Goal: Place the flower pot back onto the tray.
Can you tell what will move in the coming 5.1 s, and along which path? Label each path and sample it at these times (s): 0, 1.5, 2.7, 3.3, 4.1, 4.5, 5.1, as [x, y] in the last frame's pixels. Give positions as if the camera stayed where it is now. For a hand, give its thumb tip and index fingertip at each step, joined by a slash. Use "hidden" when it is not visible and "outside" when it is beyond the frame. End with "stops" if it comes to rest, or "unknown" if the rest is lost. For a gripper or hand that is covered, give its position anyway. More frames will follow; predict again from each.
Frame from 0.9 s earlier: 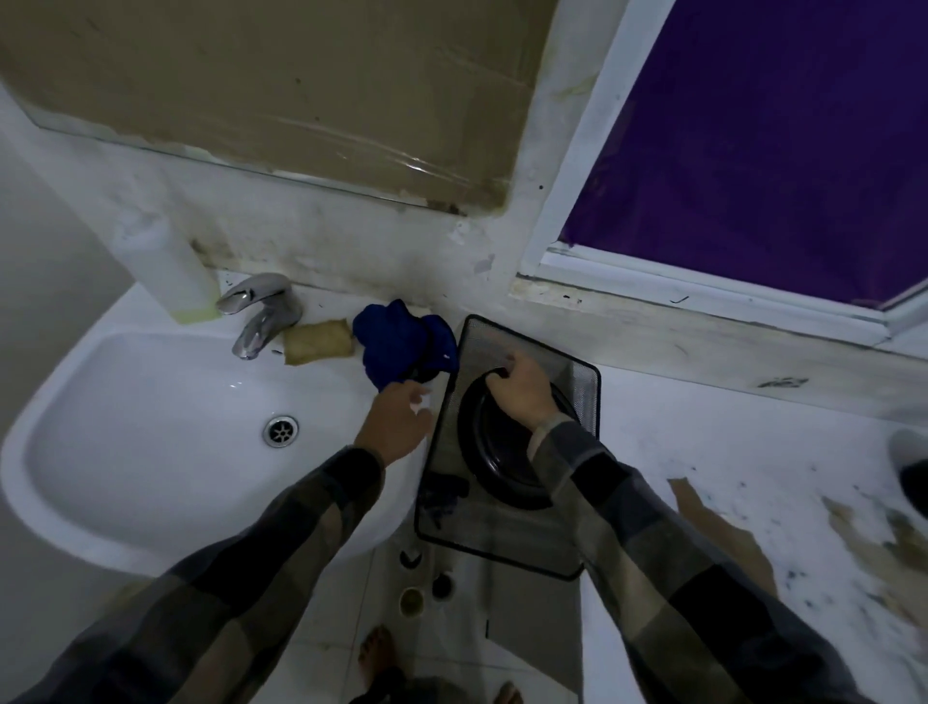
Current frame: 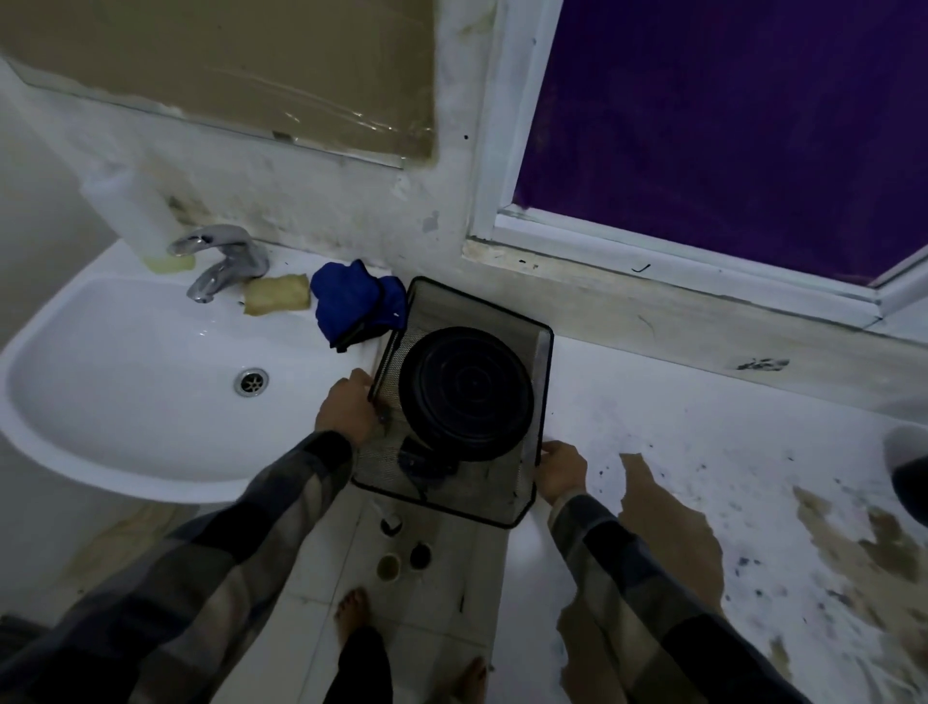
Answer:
round black plastic tray: [465, 393] [456, 401] [557, 412] [640, 460] [712, 483] [709, 491] [706, 489]
left hand: [370, 408]/[365, 388] [444, 375]/[407, 374] [486, 407]/[500, 412] [578, 479]/[582, 465] [672, 504]/[662, 497] [684, 518]/[658, 506] [901, 506]/[866, 466]
right hand: [535, 460]/[535, 456] [473, 382]/[503, 391] [598, 490]/[588, 481] [744, 529]/[763, 511] [795, 547]/[780, 528] [782, 549]/[778, 535] outside

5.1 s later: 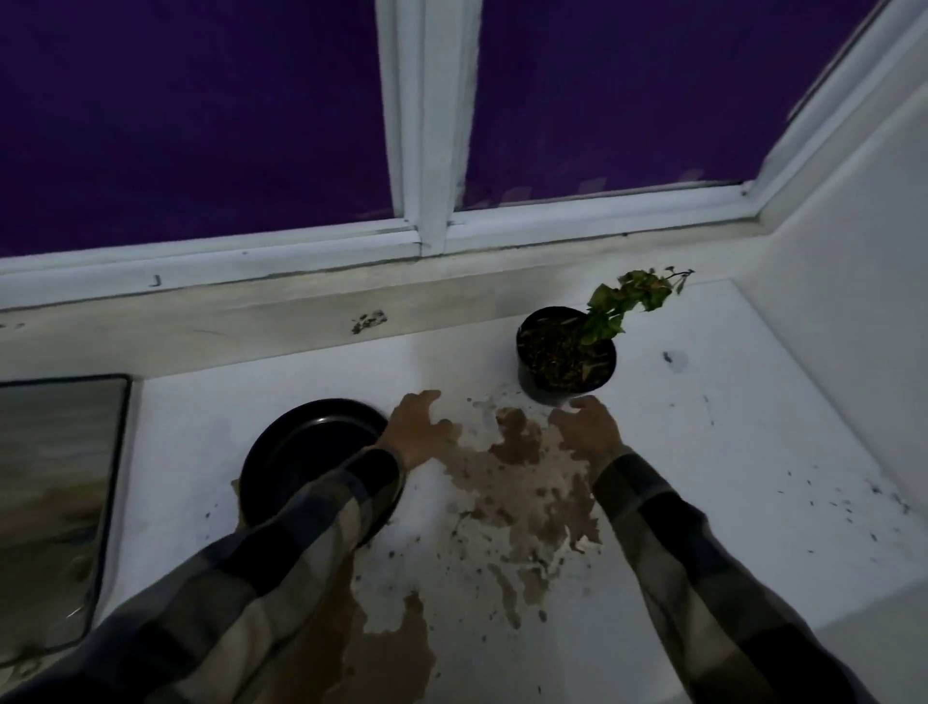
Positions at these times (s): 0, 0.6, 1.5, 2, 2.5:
black flower pot with plant: [566, 354] [562, 358] [349, 426] [301, 478] [299, 479]
left hand: [449, 418]/[435, 389] [523, 373]/[504, 341] [240, 465]/[224, 419] [219, 519]/[198, 468] [221, 531]/[211, 469]
right hand: [549, 411]/[564, 407] [573, 389]/[571, 381] [373, 470]/[384, 438] [342, 506]/[361, 467] [343, 498]/[361, 465]

